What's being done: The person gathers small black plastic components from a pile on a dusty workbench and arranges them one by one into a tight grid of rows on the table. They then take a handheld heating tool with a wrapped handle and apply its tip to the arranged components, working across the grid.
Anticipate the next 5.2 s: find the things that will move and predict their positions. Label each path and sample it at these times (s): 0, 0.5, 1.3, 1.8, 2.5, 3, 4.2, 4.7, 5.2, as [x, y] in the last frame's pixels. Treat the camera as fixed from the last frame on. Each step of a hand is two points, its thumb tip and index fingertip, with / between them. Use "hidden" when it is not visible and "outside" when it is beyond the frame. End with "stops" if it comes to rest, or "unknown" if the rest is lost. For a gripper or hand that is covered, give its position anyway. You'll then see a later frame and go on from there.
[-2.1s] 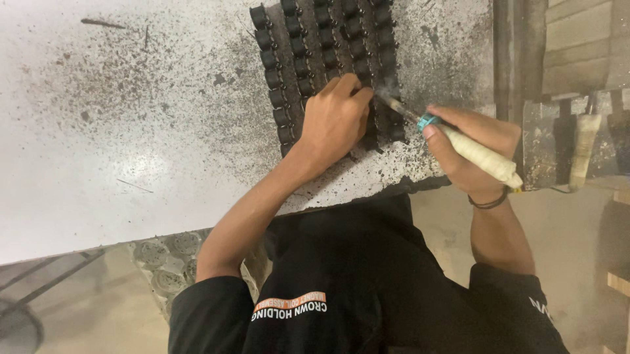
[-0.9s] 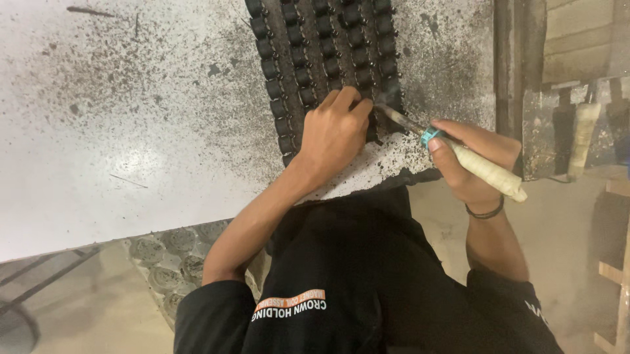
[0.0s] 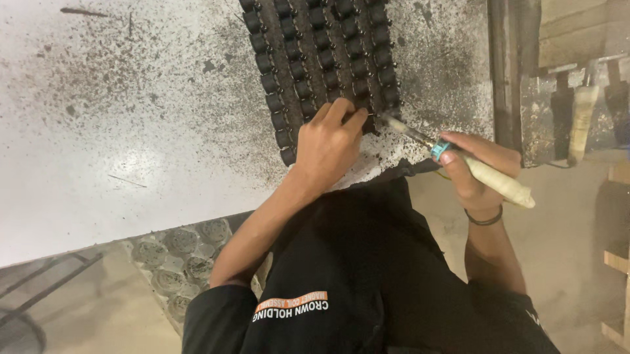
soldering iron with wrapped handle: [461, 162] [450, 162] [460, 188] [453, 188] [444, 194] [428, 190] [427, 172] [405, 181] [430, 157]
thin solder wire: [371, 115] hidden hidden hidden hidden hidden [346, 126] hidden hidden
left hand: [354, 126]/[364, 111] [362, 128]/[368, 113] [357, 144]/[365, 132] [364, 146]/[369, 136] [320, 150]/[325, 138] [337, 153]/[342, 142] [332, 136]/[337, 124] [336, 138]/[339, 126] [321, 117]/[328, 101]
right hand: [448, 152]/[448, 137] [427, 147]/[433, 130] [445, 176]/[448, 158] [432, 173]/[439, 156] [431, 184]/[431, 165] [409, 181]/[414, 162] [410, 160]/[414, 143] [384, 167]/[390, 148] [417, 145]/[418, 129]

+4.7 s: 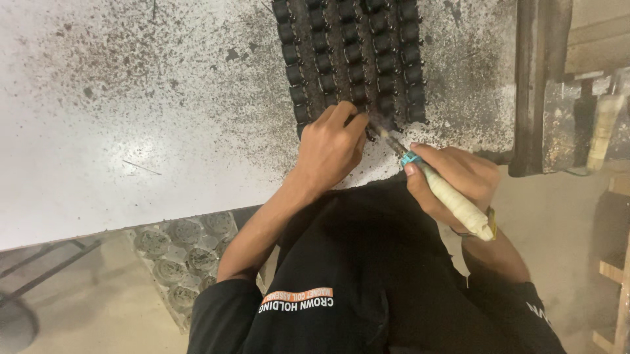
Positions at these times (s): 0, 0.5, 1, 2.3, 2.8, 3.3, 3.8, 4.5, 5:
soldering iron with wrapped handle: [431, 180] [454, 158] [441, 151] [446, 124] [439, 120] [466, 103] [454, 97] [441, 87] [462, 119]
thin solder wire: hidden hidden hidden [364, 77] [358, 60] [349, 34] [365, 58] [366, 70] [367, 80]
left hand: [357, 134]/[362, 123] [347, 111]/[356, 95] [355, 116]/[360, 104] [350, 99]/[357, 85] [352, 96]/[359, 82] [327, 59]/[337, 50] [342, 72]/[355, 59] [353, 69]/[358, 56] [347, 92]/[357, 79]
right hand: [410, 165]/[417, 146] [442, 145]/[442, 129] [421, 136]/[427, 119] [426, 109]/[432, 97] [415, 102]/[424, 89] [452, 89]/[451, 75] [435, 85]/[438, 69] [416, 74]/[423, 62] [445, 108]/[446, 94]

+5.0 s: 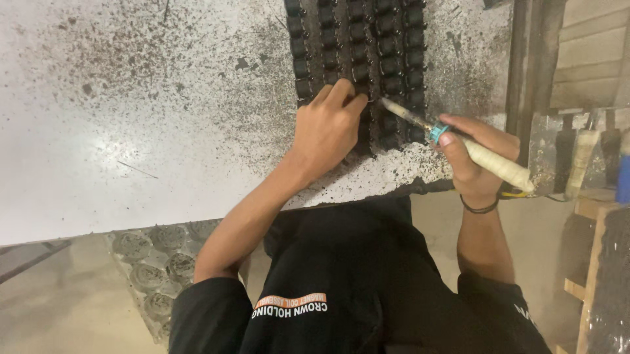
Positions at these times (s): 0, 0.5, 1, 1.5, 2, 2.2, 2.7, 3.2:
soldering iron with wrapped handle: [460, 146] [439, 142] [471, 106] [459, 99] [453, 91] [450, 85] [450, 85] [461, 83]
thin solder wire: [372, 101] [371, 96] [123, 93] [367, 61] [366, 59] hidden hidden hidden
left hand: [352, 111]/[363, 100] [353, 108]/[358, 102] [235, 56]/[264, 24] [346, 68]/[356, 62] [348, 70]/[353, 63] [348, 72]/[353, 66] [354, 71]/[359, 63] [340, 35]/[354, 17]
right hand: [444, 134]/[445, 121] [414, 122]/[424, 112] [456, 97]/[454, 85] [445, 87]/[443, 73] [433, 76]/[436, 68] [430, 69]/[432, 65] [424, 64]/[429, 61] [447, 66]/[445, 52]

